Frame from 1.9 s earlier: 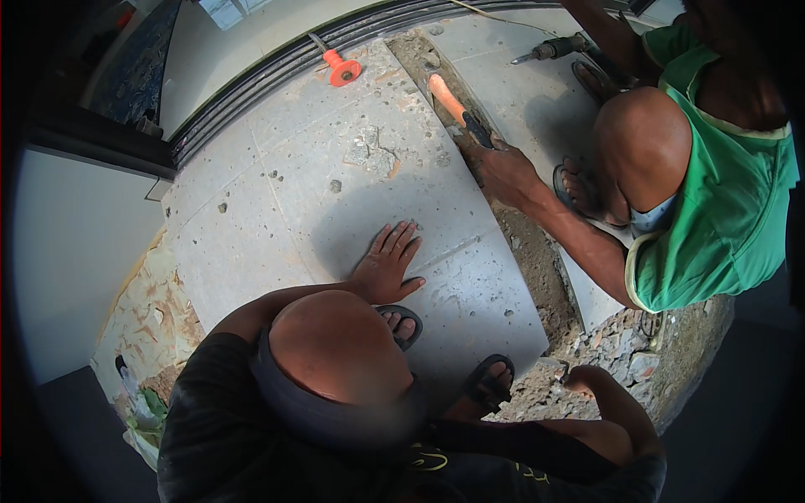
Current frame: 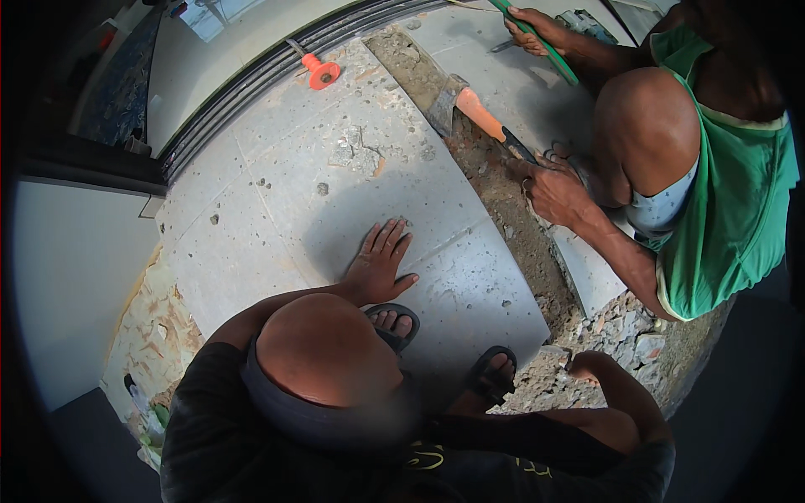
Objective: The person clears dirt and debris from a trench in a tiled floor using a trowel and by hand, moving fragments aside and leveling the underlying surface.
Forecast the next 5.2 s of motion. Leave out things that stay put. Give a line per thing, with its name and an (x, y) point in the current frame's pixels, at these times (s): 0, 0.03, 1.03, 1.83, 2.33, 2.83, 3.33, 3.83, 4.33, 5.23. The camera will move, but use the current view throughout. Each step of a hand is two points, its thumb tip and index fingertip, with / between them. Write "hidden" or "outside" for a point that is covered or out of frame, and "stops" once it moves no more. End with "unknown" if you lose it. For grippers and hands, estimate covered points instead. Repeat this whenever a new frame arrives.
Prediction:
metal trowel with wooden handle: (561, 352) (561, 351) (562, 352) (562, 351) (563, 351) (563, 350) (563, 351) (562, 352) (562, 352) (574, 338)
right hand: (575, 373)/(578, 376) (575, 373)/(578, 376) (576, 374)/(579, 378) (567, 371)/(579, 378) (568, 372)/(578, 378) (567, 371)/(578, 378) (575, 373)/(573, 371) (571, 373)/(576, 376) (578, 375)/(574, 372) (587, 361)/(597, 361)

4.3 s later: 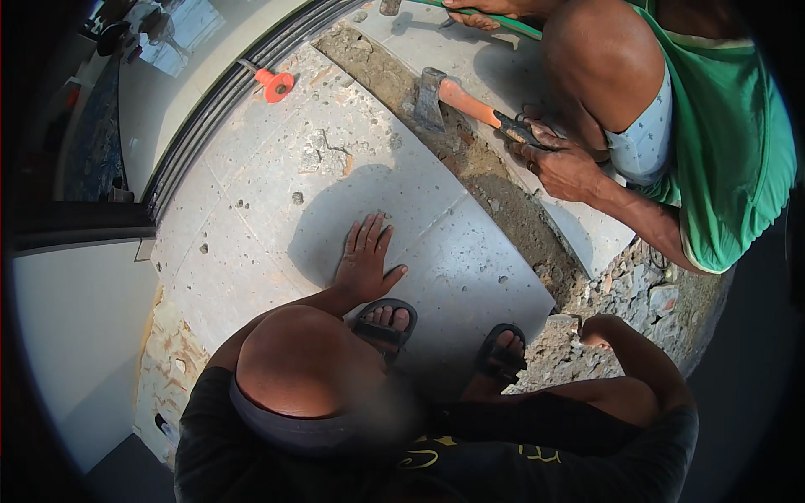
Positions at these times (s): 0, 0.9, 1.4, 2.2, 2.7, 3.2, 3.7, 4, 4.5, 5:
metal trowel with wooden handle: (571, 318) (580, 303) (420, 72) (492, 146) (409, 80) (419, 67) (509, 179) (389, 57) (382, 48) (372, 27)
right hand: (592, 340)/(588, 337) (597, 325)/(609, 323) (474, 109)/(473, 88) (527, 143)/(529, 146) (440, 102)/(444, 101) (463, 96)/(461, 92) (545, 191)/(544, 186) (427, 81)/(428, 80) (430, 70)/(433, 71) (414, 53)/(417, 53)

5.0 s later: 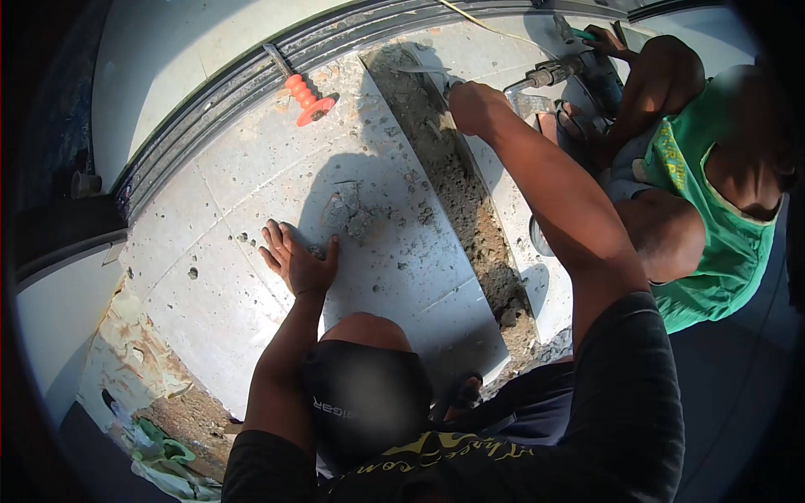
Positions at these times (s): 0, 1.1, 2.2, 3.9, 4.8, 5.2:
metal trowel with wooden handle: (434, 72) (428, 105) (423, 81) (475, 177) (475, 212) (489, 200)
right hand: (470, 127)/(469, 123) (472, 104)/(472, 106) (467, 123)/(465, 121) (510, 225)/(516, 220) (491, 268)/(495, 253) (519, 244)/(517, 238)

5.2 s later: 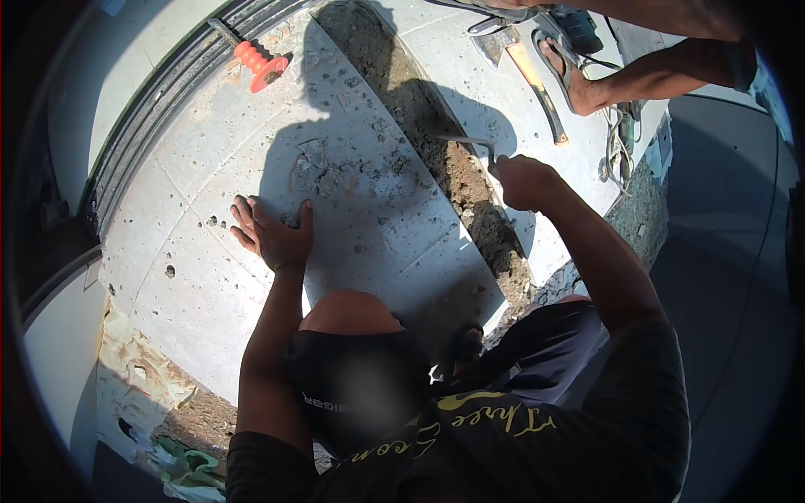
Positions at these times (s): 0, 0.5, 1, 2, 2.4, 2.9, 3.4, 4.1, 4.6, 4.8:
metal trowel with wooden handle: (473, 142) (514, 244) (548, 285) (541, 280) (482, 202) (483, 209) (489, 194) (460, 146) (413, 72) (417, 68)
left hand: (305, 206)/(249, 196) (300, 200)/(245, 195) (282, 197)/(226, 188) (411, 193)/(355, 191) (423, 202)/(372, 198) (430, 204)/(379, 198) (423, 204)/(373, 198) (431, 203)/(380, 196) (431, 205)/(383, 197) unknown
right hand: (509, 185)/(507, 179) (537, 271)/(536, 265) (559, 309)/(560, 303) (560, 308)/(557, 297) (489, 246)/(483, 238) (479, 252)/(485, 243) (491, 240)/(492, 225) (472, 173)/(468, 159) (412, 101)/(419, 85) (404, 96)/(407, 90)

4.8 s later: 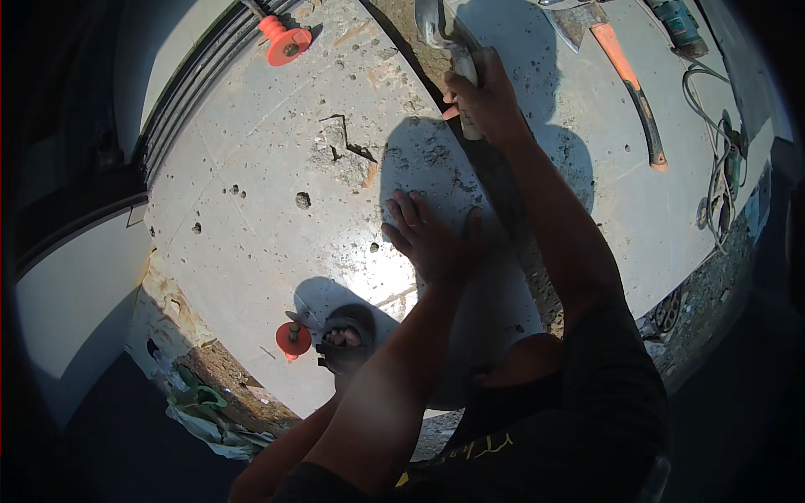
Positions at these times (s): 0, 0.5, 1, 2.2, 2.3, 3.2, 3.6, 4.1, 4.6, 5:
metal trowel with wooden handle: (434, 28) (463, 71) (604, 132) (610, 165) stops
hatchet with orange and black handle: (624, 72) (624, 72) (624, 72) (604, 73) (583, 77) (513, 90) (485, 119) (491, 116) (499, 109) (603, 39)
right hand: (446, 73)/(456, 68) (477, 106)/(500, 106) (630, 180)/(646, 183) (583, 121)/(592, 108) (560, 119)/(572, 106) (506, 134)/(518, 119) (498, 158)/(508, 150) (498, 149)/(509, 141) (502, 139)/(512, 127) (539, 58)/(538, 85)

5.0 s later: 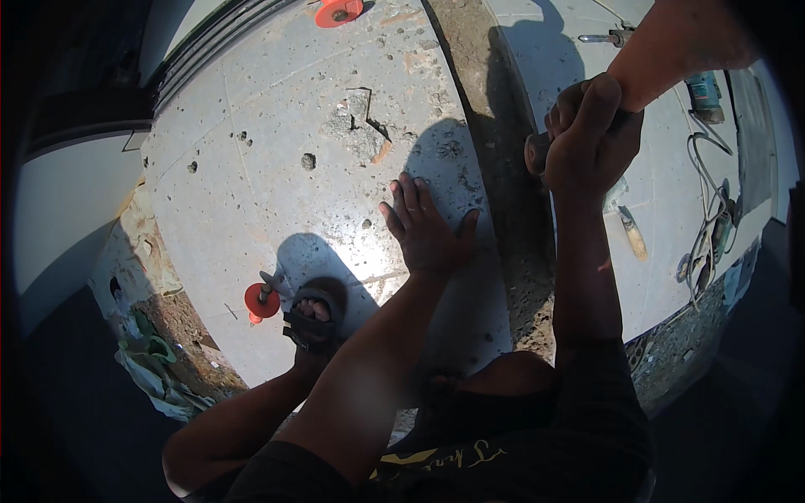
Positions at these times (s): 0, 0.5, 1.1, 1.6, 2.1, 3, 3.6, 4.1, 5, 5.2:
hatchet with orange and black handle: (635, 82) (607, 84) (648, 87) (594, 77) (567, 87) (499, 119) (493, 111) (498, 113) (597, 105) (492, 117)
right hand: (579, 81)/(568, 104) (582, 98)/(558, 119) (616, 99)/(571, 108) (582, 95)/(550, 108) (562, 105)/(538, 129) (499, 137)/(510, 137) (492, 133)/(509, 133) (495, 139)/(510, 140) (563, 117)/(542, 134) (495, 144)/(508, 146)

